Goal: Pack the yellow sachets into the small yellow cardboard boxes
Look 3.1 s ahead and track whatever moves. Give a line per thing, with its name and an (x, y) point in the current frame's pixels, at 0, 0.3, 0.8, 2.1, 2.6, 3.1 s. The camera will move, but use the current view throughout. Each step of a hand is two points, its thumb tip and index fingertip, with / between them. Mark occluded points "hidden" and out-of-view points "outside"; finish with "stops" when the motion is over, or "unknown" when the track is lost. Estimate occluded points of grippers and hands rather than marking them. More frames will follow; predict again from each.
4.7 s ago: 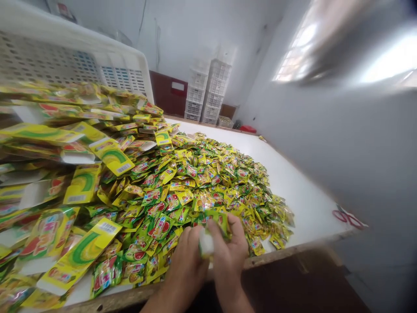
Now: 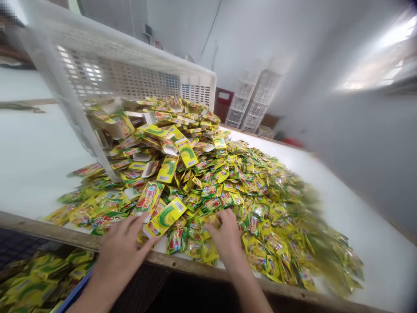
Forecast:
small yellow cardboard box: (166, 217) (167, 212) (216, 241) (223, 244) (220, 242) (228, 250)
bunch of yellow-green sachets: (214, 223) (223, 224) (232, 224) hidden hidden hidden
left hand: (155, 231)/(158, 212) (160, 223)/(164, 212) (209, 226)/(213, 230) (226, 250)/(226, 238) (225, 249)/(227, 234) (225, 249)/(232, 242)
right hand: (210, 223)/(215, 221) (220, 226)/(223, 222) (233, 226)/(231, 219) (225, 244)/(225, 250) (223, 246)/(218, 246) (234, 247)/(234, 245)

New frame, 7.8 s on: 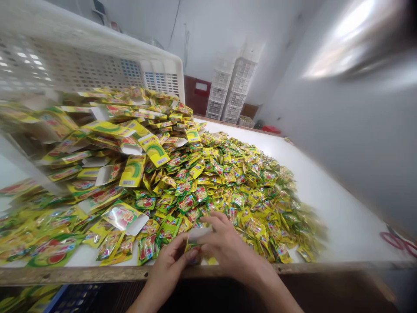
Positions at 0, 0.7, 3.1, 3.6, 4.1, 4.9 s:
small yellow cardboard box: (124, 217) (124, 217) (124, 217) (131, 218) (141, 223) (162, 234)
bunch of yellow-green sachets: hidden hidden hidden hidden (213, 245) (227, 237)
left hand: (196, 248)/(200, 232) (193, 236)/(193, 226) unknown
right hand: (206, 242)/(201, 247) (203, 231)/(200, 229) (240, 227)/(243, 226) (242, 227)/(246, 222) (217, 247)/(214, 244) (222, 240)/(228, 238)

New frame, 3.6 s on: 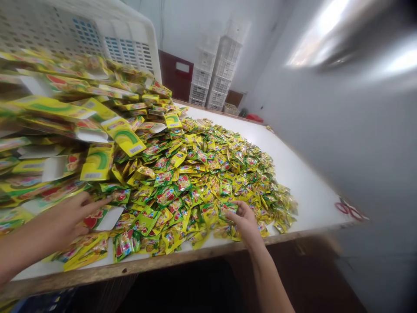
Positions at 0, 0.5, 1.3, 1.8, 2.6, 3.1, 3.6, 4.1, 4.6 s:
small yellow cardboard box: (98, 217) (109, 221) (135, 231) (124, 236) (124, 236) (114, 229) (171, 224) (177, 228) (184, 233)
bunch of yellow-green sachets: hidden (196, 232) (210, 223) (213, 228) (208, 221) (202, 249) (207, 211) (183, 219) hidden
right hand: (225, 212)/(229, 207) (201, 234)/(197, 231) (205, 227)/(211, 224) (218, 230)/(221, 227) (210, 227)/(211, 219) (213, 246)/(201, 247) (206, 213)/(205, 209) (190, 226)/(181, 216) (196, 224)/(190, 221)

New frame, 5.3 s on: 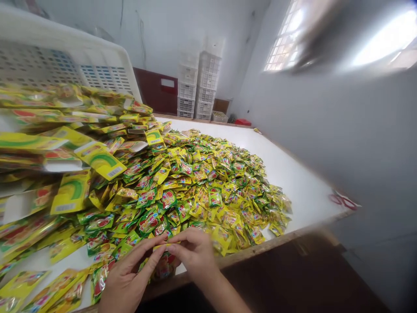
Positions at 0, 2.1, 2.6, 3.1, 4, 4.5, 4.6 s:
small yellow cardboard box: (71, 191) (71, 191) (71, 191) (52, 195) (175, 249) (180, 247) (180, 249)
bunch of yellow-green sachets: hidden (219, 241) (218, 250) (218, 250) (180, 236) (184, 236) hidden
right hand: (167, 249)/(168, 243) (225, 233)/(224, 235) (224, 251)/(224, 250) (218, 249)/(219, 255) (187, 234)/(181, 234) (177, 262)/(179, 251) (171, 279)/(176, 257)

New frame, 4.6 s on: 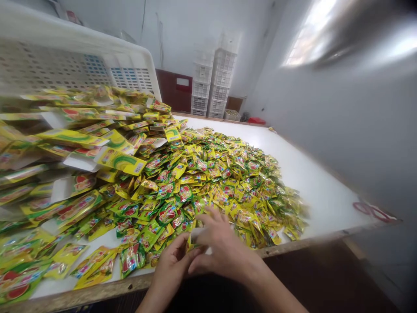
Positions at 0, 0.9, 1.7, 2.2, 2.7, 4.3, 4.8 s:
small yellow cardboard box: (77, 210) (77, 210) (77, 210) (77, 210) (77, 210) (78, 230) (192, 245)
bunch of yellow-green sachets: hidden hidden hidden (228, 204) (205, 214) (210, 243) (203, 231)
left hand: (201, 248)/(201, 238) (192, 239)/(193, 230) (201, 254)/(212, 242) unknown
right hand: (190, 266)/(193, 247) (202, 236)/(201, 230) (210, 218)/(212, 203) (222, 200)/(223, 201) (205, 211)/(212, 203) (207, 241)/(210, 236) (203, 233)/(197, 227)

